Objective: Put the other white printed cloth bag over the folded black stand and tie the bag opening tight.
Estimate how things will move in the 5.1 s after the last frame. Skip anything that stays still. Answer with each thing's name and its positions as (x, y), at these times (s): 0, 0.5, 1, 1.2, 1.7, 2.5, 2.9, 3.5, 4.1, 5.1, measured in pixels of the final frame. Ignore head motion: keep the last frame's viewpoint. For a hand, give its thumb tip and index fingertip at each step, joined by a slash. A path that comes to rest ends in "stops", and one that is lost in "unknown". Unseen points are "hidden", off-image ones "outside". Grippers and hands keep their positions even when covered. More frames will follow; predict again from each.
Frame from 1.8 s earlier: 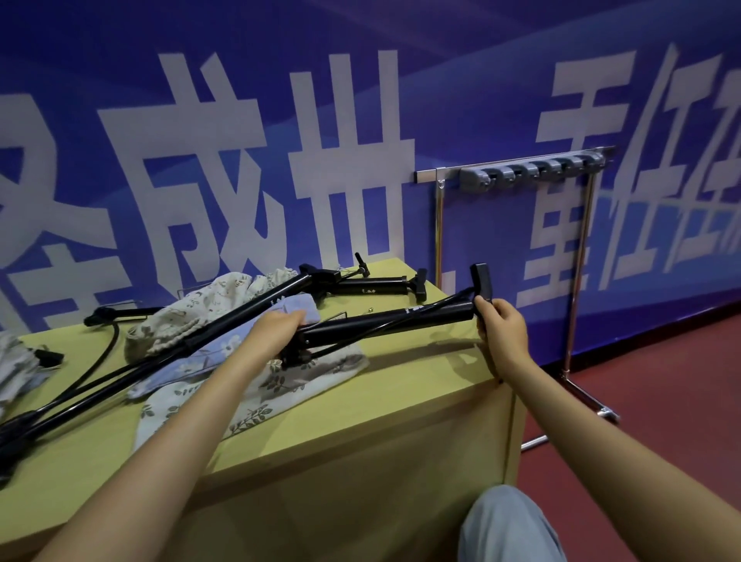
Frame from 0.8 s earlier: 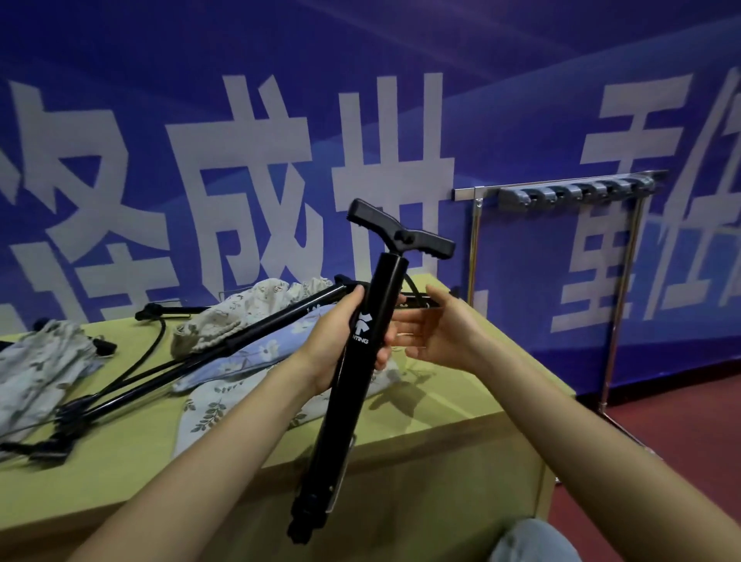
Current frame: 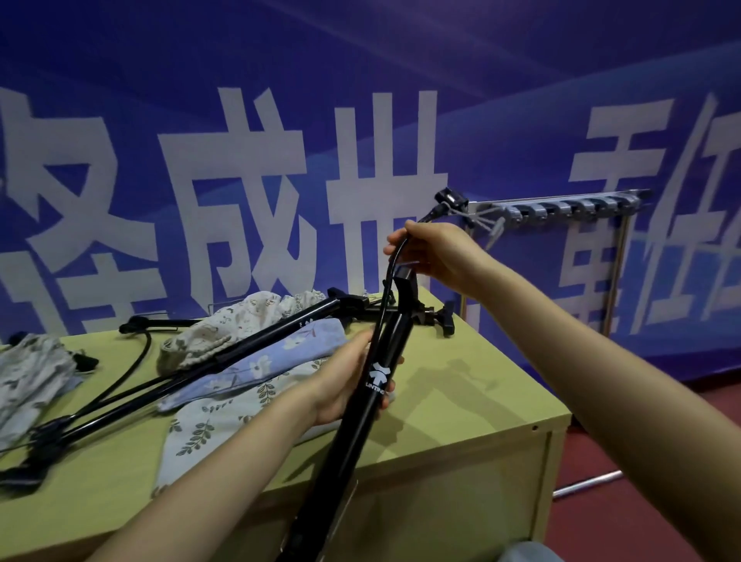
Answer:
short black hand pump (folded stand): (361, 411) (346, 424) (352, 434) (350, 442) (326, 450) (285, 444) (273, 417) (326, 301) (337, 318) (376, 374)
left hand: (388, 327)/(403, 367) (379, 333)/(390, 351) (365, 317)/(393, 350) (362, 306)/(383, 335) (346, 316)/(360, 353) (338, 325)/(349, 335) (320, 311)/(333, 326) (220, 281)/(228, 300) (255, 281)/(274, 293) (177, 332)/(174, 323)
right hand: (405, 222)/(389, 240) (414, 238)/(402, 260) (387, 244)/(374, 267) (371, 250)/(360, 272) (362, 269)/(346, 290) (349, 343)/(365, 344) (365, 310)/(371, 335) (429, 305)/(414, 329) (353, 290)/(357, 255) (309, 375)/(328, 353)

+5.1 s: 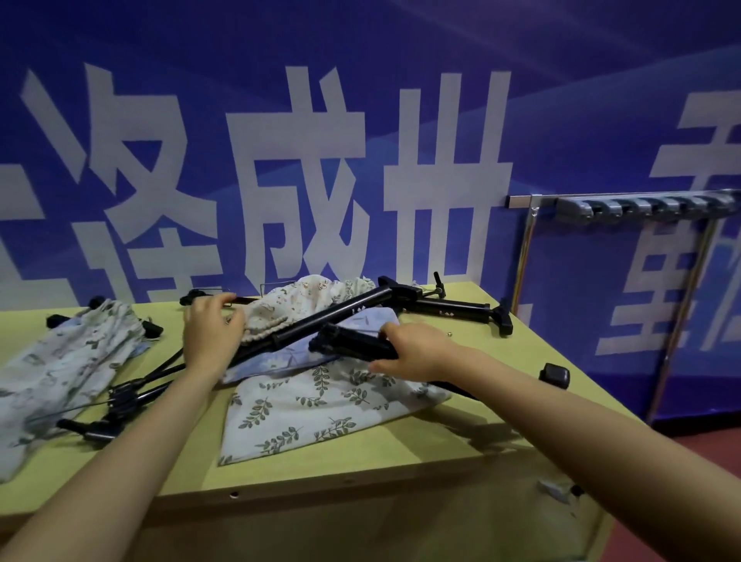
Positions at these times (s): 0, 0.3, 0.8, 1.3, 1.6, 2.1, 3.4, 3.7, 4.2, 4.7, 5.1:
short black hand pump (folded stand): (434, 369) (424, 376) (426, 354) (432, 337) (438, 349) (413, 345) (386, 342) (387, 339) (367, 279) (386, 276) (373, 194)
white cat-print drawstring bag: (295, 304) (288, 295) (296, 275) (336, 312) (349, 326) (340, 330) (294, 352) (301, 357) (352, 348) (414, 322) (388, 219)
left hand: (239, 308)/(236, 300) (253, 319)/(242, 340) (270, 233)/(281, 254) (310, 236)/(321, 259) (326, 245)/(326, 275) (329, 246)/(334, 272) (320, 314)/(315, 358) (333, 308)/(331, 342) (314, 242)/(317, 257) (367, 223)/(381, 241) (330, 109)/(349, 124)
right hand: (366, 362)/(384, 342) (363, 382)/(377, 360) (367, 349)/(384, 334) (381, 330)/(391, 323) (376, 338)/(391, 333) (347, 313)/(364, 321) (478, 349)/(475, 302) (469, 335)/(475, 306) (456, 289)/(471, 257) (421, 283)/(439, 252) (388, 181)/(398, 132)

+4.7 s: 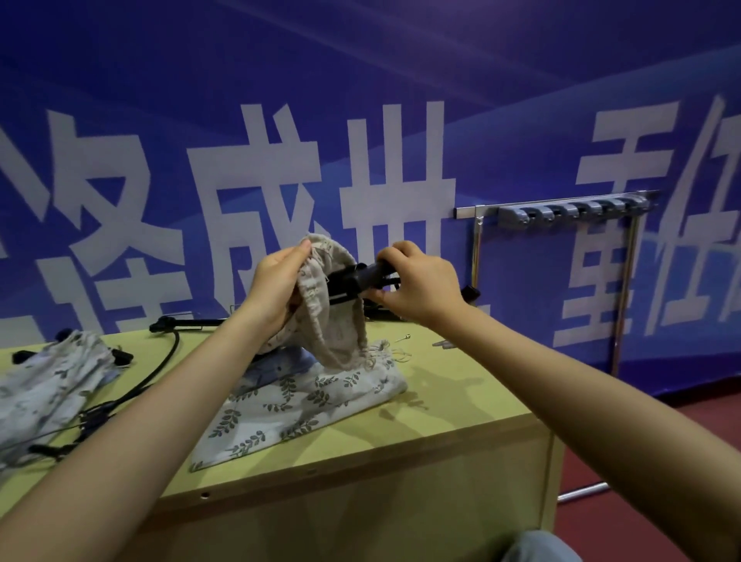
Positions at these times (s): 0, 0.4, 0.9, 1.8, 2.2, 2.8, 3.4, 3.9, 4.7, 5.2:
short black hand pump (folded stand): (333, 285) (315, 215) (303, 176) (293, 212) (274, 208) (266, 207) (265, 209) (271, 207) (319, 211) (329, 216)
white cat-print drawstring bag: (318, 311) (298, 255) (292, 264) (308, 316) (297, 314) (291, 316) (289, 318) (282, 327) (316, 332) (313, 325)
left hand: (311, 240)/(325, 255) (266, 149)/(285, 160) (240, 98)/(269, 113) (255, 174)/(263, 189) (233, 178)/(238, 190) (227, 180)/(232, 190) (226, 187)/(230, 173) (235, 191)/(253, 190) (264, 203)/(267, 207) (242, 167)/(245, 154)
right hand: (364, 289)/(379, 262) (325, 204)/(333, 162) (298, 162)/(313, 144) (360, 263)/(363, 255) (380, 238)/(371, 231) (376, 245)/(376, 251) (369, 211)/(379, 225) (322, 147)/(324, 160) (324, 174)/(352, 185) (332, 175)/(363, 185)

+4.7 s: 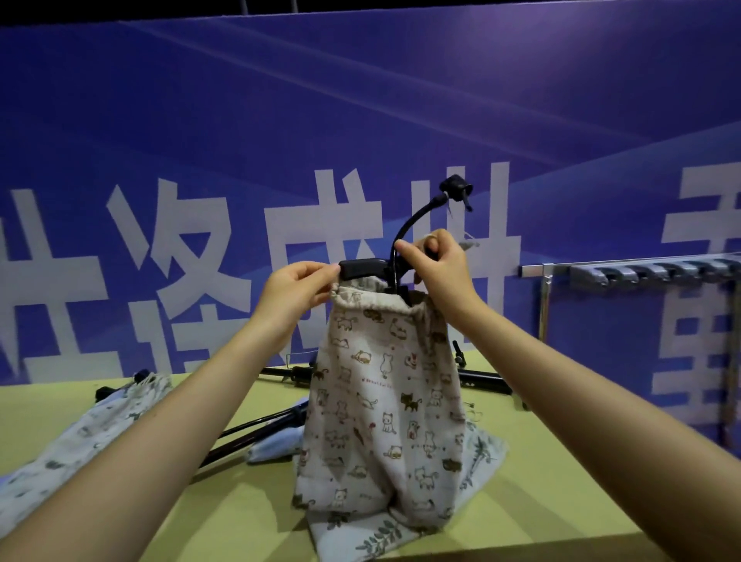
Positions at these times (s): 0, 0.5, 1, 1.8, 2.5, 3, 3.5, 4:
short black hand pump (folded stand): (390, 278) (399, 283) (375, 282) (380, 266) (348, 274) (284, 245) (249, 318) (163, 382)
white cat-print drawstring bag: (382, 406) (378, 398) (374, 404) (365, 401) (374, 408) (305, 385) (194, 396) (95, 456)
left hand: (338, 269)/(340, 272) (322, 237)/(326, 225) (344, 194)/(348, 178) (389, 240)/(367, 277) (337, 249)/(326, 288) (253, 211)/(263, 239) (125, 366)/(158, 381) (82, 422)/(72, 451)
right hand: (398, 242)/(425, 253) (406, 244)/(438, 255) (396, 239)/(404, 258) (415, 216)/(424, 223) (393, 276)/(394, 258) (305, 306)/(304, 307) (199, 341)/(195, 357) (106, 408)/(111, 417)

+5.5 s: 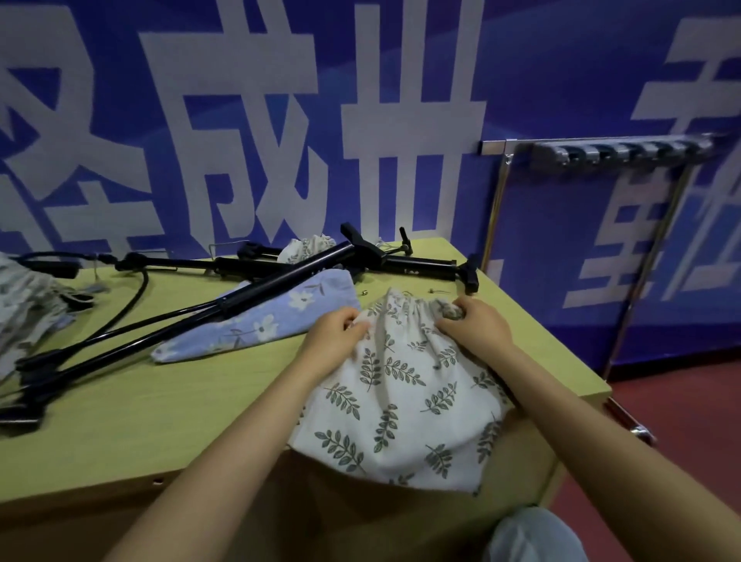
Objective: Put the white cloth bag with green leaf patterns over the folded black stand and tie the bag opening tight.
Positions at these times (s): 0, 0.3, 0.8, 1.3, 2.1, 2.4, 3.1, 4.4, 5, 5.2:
white bag with green leaf pattern: (399, 394) (403, 393) (392, 400) (411, 403) (389, 464) (437, 440) (436, 450) (352, 425) stops
small metal inflation needle: (434, 291) (434, 291) (434, 291) (434, 291) (434, 291) hidden hidden (435, 290) (387, 315) hidden
left hand: (366, 318)/(366, 324) (360, 312)/(363, 316) (356, 290)/(365, 299) (374, 305)/(365, 301) (387, 346)/(415, 356) (401, 306)/(415, 310) (365, 306)/(391, 322) (343, 307)/(358, 321) stops
right hand: (438, 317)/(449, 319) (441, 298)/(435, 300) (411, 319)/(417, 343) (462, 300)/(447, 316) (462, 364)/(437, 364) (520, 348)/(503, 340) (530, 324)/(493, 314) (442, 288)/(442, 290) (394, 321)/(391, 326) (385, 335)/(382, 341)

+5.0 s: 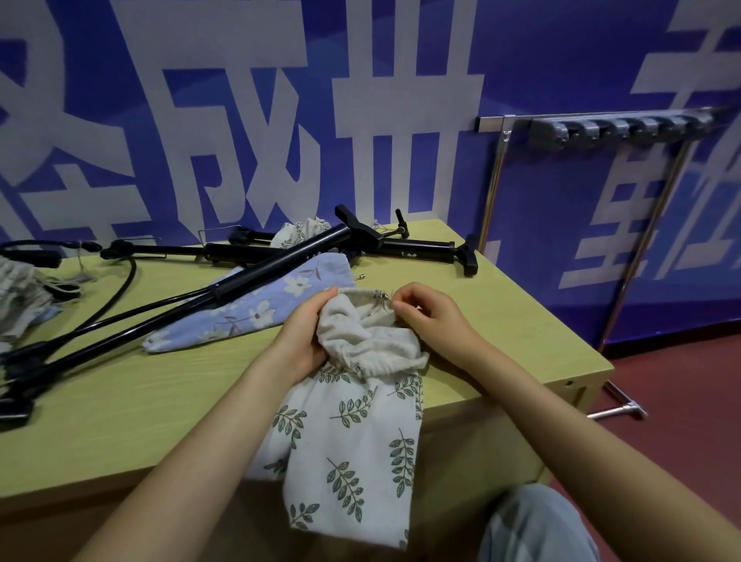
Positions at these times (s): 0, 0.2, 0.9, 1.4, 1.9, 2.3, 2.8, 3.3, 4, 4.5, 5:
white bag with green leaf pattern: (353, 411) (352, 413) (346, 416) (322, 300) (367, 310) (374, 349) stops
long black hand pump (folded stand): (208, 297) (208, 297) (208, 297) (208, 297) (208, 297) (208, 297) (200, 298) (226, 289) (256, 282) (286, 258) (289, 262)
left hand: (339, 291)/(355, 306) (340, 291)/(358, 308) (323, 303)/(344, 320) (226, 140)/(248, 142) (354, 233)/(368, 220) (322, 253)/(332, 254) (250, 286)/(232, 286) (261, 286)/(247, 267) (87, 279)/(35, 265) (88, 271)/(102, 288) (113, 295)/(96, 300)
right hand: (393, 305)/(390, 309) (384, 319)/(381, 325) (379, 342)/(375, 316) (380, 176)/(404, 212) (439, 237)/(462, 268) (427, 229)/(420, 233) (334, 269)/(327, 274) (341, 225)/(332, 242) (380, 237)/(371, 254) (407, 235)/(395, 249) (409, 238)/(399, 258)

